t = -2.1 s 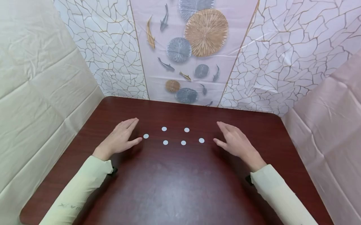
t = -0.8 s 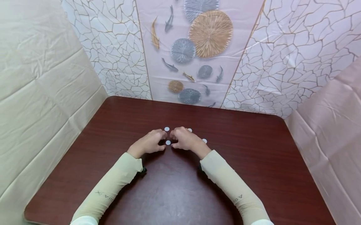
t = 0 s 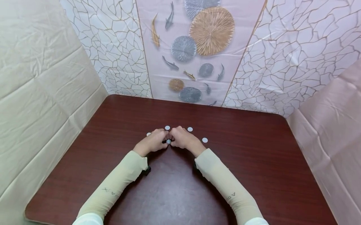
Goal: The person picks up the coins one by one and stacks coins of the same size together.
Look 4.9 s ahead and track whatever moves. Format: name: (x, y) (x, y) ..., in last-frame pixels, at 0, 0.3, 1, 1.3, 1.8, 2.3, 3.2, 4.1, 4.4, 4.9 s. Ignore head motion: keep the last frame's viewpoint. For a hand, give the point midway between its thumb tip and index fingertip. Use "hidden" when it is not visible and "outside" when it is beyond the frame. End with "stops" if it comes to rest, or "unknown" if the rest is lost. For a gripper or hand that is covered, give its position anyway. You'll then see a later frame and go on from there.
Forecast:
small silver coin: (169, 141) (168, 141) (168, 142) (169, 142) (169, 147) (170, 152) stops
left hand: (171, 142) (171, 142) (171, 142) (171, 144) (170, 148) (171, 152) stops
right hand: (175, 142) (176, 143) (175, 143) (174, 143) (175, 149) (176, 153) (191, 140) stops

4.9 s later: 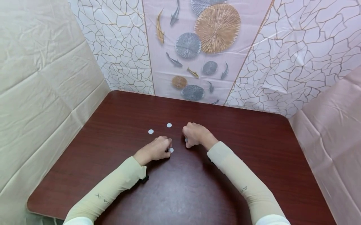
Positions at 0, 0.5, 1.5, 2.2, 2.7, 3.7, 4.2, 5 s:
small silver coin: (187, 140) (187, 139) (180, 145) (173, 149) stops
right hand: (193, 141) (192, 141) (186, 146) (179, 150) stops

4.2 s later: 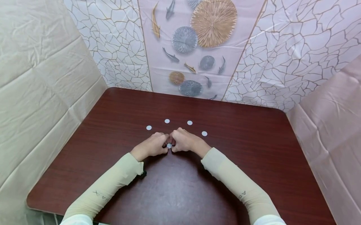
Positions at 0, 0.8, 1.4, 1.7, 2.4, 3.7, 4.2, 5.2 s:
right hand: (176, 147) (176, 146) (176, 146) (175, 146) (179, 144) (209, 133) stops

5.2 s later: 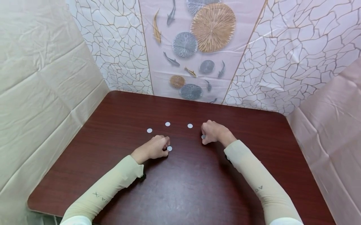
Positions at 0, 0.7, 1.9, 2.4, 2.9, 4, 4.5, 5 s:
silver coin: (204, 137) (203, 137) (207, 144) (207, 149) (207, 154) stops
left hand: (172, 148) (172, 149) (172, 149) (172, 149) (172, 149) (171, 149) (164, 145) (154, 136)
right hand: (209, 138) (209, 138) (211, 145) (213, 150) (213, 155) stops

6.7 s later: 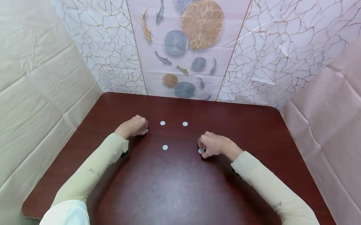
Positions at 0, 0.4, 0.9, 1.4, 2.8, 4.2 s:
silver coin: (146, 131) (146, 131) (147, 130) (146, 130) (154, 135) (183, 147)
left hand: (150, 130) (151, 132) (150, 131) (150, 131) (157, 136) (186, 147)

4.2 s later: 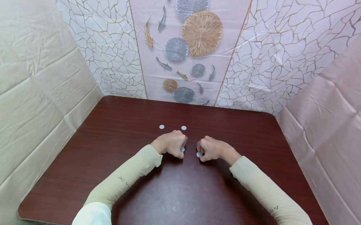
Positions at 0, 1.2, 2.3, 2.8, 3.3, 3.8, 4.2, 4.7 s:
silver coin: (182, 149) (197, 153) stops
left hand: (184, 150) (198, 155) (199, 156) (198, 155) stops

